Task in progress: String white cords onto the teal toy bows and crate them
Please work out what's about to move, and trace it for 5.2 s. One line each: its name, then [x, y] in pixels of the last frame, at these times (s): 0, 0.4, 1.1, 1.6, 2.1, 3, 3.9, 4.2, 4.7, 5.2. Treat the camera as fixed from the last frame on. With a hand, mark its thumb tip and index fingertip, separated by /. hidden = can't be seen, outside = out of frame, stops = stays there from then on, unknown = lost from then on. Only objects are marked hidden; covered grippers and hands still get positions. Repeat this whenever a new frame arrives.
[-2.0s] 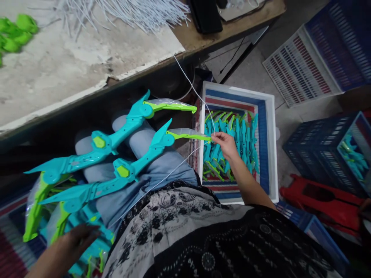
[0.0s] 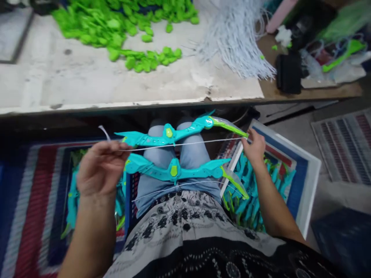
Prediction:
teal toy bow with green tips: [169, 134] [167, 132] [165, 136] [165, 135] [144, 146] [137, 156] [137, 162] [138, 162] [155, 154] [181, 142]
white cord: [180, 144] [186, 156] [141, 146] [139, 144] [136, 155] [142, 161] [149, 158] [151, 161] [170, 160] [172, 159]
left hand: [105, 148]/[108, 149] [151, 160]/[154, 161] [63, 121]/[73, 122] [64, 115]/[67, 115] [63, 132]/[70, 128] [38, 136]/[49, 137] [31, 138]/[40, 140] [44, 140]/[50, 136] [68, 143]/[76, 138] unknown
right hand: [242, 135]/[247, 127] [148, 145]/[140, 136] [162, 137]/[156, 131] [162, 138]/[157, 132] [86, 124]/[81, 117] [45, 155]/[51, 156] [35, 139]/[30, 140] [37, 134]/[46, 138] [67, 137]/[73, 142] [98, 142]/[100, 141]

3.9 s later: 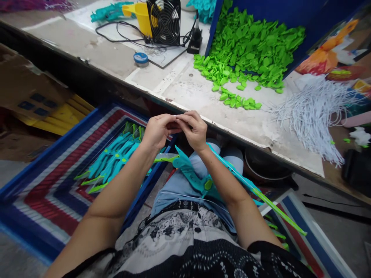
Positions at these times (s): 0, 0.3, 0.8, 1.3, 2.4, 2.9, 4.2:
teal toy bow with green tips: [208, 185] [208, 185] [208, 185] [208, 185] [215, 204] [217, 208] [218, 209]
teal toy bow with green tips: [229, 168] [231, 168] [235, 169] [239, 169] [231, 173] stops
white cord: [206, 201] [206, 201] [206, 201] [206, 201] [188, 212] [181, 206] [182, 206]
white cord: [232, 170] [234, 172] [241, 180] [218, 177] [173, 152] stops
left hand: [176, 118]/[176, 120] [184, 123]/[182, 121] [185, 129]/[184, 127] unknown
right hand: [179, 120]/[174, 118] [184, 119]/[181, 121] [189, 126]/[185, 129] [183, 134]/[181, 134] [168, 166]/[168, 159] stops

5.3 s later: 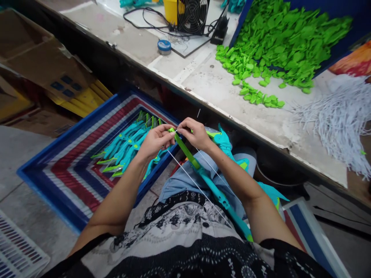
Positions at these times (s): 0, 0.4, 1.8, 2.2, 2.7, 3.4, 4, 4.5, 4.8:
teal toy bow with green tips: [220, 198] [222, 194] [224, 187] [223, 188] [224, 194] [232, 196] [230, 192] [227, 174] [207, 172]
teal toy bow with green tips: [242, 166] [242, 166] [242, 166] [242, 166] [242, 166] [242, 166] [246, 172] [238, 168] [216, 162]
white cord: [194, 183] [211, 166] [221, 175] [214, 179] [206, 184] [206, 193] [229, 170] [232, 146] [227, 150]
white cord: [189, 138] [189, 138] [189, 138] [189, 138] [189, 138] [189, 138] [231, 149] [231, 142] [228, 148]
left hand: [177, 134]/[175, 130] [184, 136]/[188, 136] [178, 122]/[179, 123] [186, 125]/[184, 122] [184, 131]/[184, 132] [175, 138]/[176, 134] [223, 181]/[229, 175] [222, 157]/[226, 155] [195, 158]/[204, 152]
right hand: [178, 130]/[178, 133] [219, 94]/[217, 96] [181, 122]/[177, 125] [186, 120]/[184, 124] [186, 128]/[185, 132] [203, 138]/[199, 138] [242, 170]/[237, 161] [241, 151]/[239, 150] [259, 137]/[257, 133]

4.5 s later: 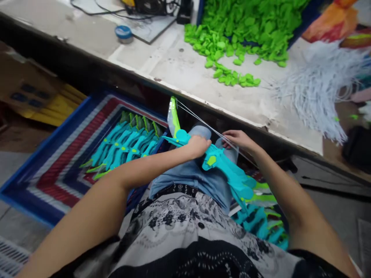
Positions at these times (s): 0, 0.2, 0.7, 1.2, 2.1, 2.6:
teal toy bow with green tips: [211, 161] [189, 163] [98, 151] [108, 149] [111, 144] [111, 144]
teal toy bow with green tips: [218, 154] [194, 152] [101, 144] [108, 143] [99, 139] [99, 141]
white cord: [214, 133] [206, 137] [73, 149] [98, 143] hidden hidden
white cord: [214, 130] [207, 135] [75, 145] [99, 140] hidden hidden
left hand: [203, 146]/[207, 143] [175, 151]/[183, 144] [94, 156]/[87, 154] [108, 150]/[103, 151] [101, 143]/[94, 141] [106, 146]/[96, 145]
right hand: [221, 137]/[220, 136] [232, 119]/[231, 116] [145, 116]/[144, 110] [147, 116]/[144, 107] stops

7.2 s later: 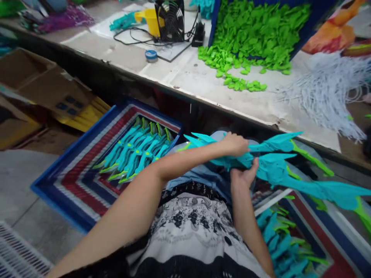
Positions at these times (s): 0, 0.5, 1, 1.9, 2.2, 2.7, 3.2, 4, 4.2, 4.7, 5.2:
teal toy bow with green tips: [243, 147] [234, 146] [232, 143] [232, 140] [237, 138] [237, 141] [234, 141] [239, 140] [240, 141] [242, 142] [242, 143]
bunch of teal toy bows: [272, 170] [249, 190] [228, 178] [221, 173] stops
small green plastic cap: hidden hidden [270, 86] [262, 81] [247, 134] [239, 142] [238, 140] hidden hidden hidden hidden
small green plastic cap: hidden hidden hidden [269, 83] [269, 83] [269, 83] [269, 83] [265, 84] [269, 84] [266, 104] [255, 128]
left hand: [250, 149]/[244, 145] [232, 161]/[242, 144] [225, 149]/[234, 133] [233, 144]/[233, 131] [241, 138]/[241, 138] [246, 138]/[242, 140] [242, 138]/[239, 139] [237, 144]/[241, 139] [242, 144]/[237, 143] [246, 140]/[241, 140] [249, 138]/[240, 142]
right hand: [254, 156]/[248, 150] [233, 197]/[234, 182] [208, 177]/[210, 158] [257, 85]/[258, 81] [245, 137]/[243, 133] [237, 144]/[237, 142] [234, 142]/[239, 134] [264, 86]/[261, 84] [267, 84]/[268, 82] [262, 107]/[262, 103] [253, 131]/[250, 126]

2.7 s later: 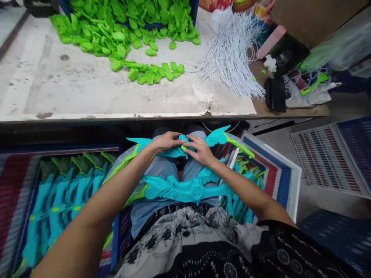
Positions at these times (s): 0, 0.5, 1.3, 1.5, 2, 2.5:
small green plastic cap: [181, 69] [181, 69] [180, 67] [183, 66] [190, 95] [189, 133]
left hand: [187, 142]/[187, 140] [185, 141]/[185, 139] [183, 149]/[185, 140] [187, 150]/[183, 148] [189, 143]/[186, 141] [190, 141]/[186, 143]
right hand: [184, 150]/[183, 145] [180, 148]/[181, 135] [180, 69]/[177, 66] [181, 66]/[182, 63] [188, 99]/[187, 93] [190, 134]/[185, 128]

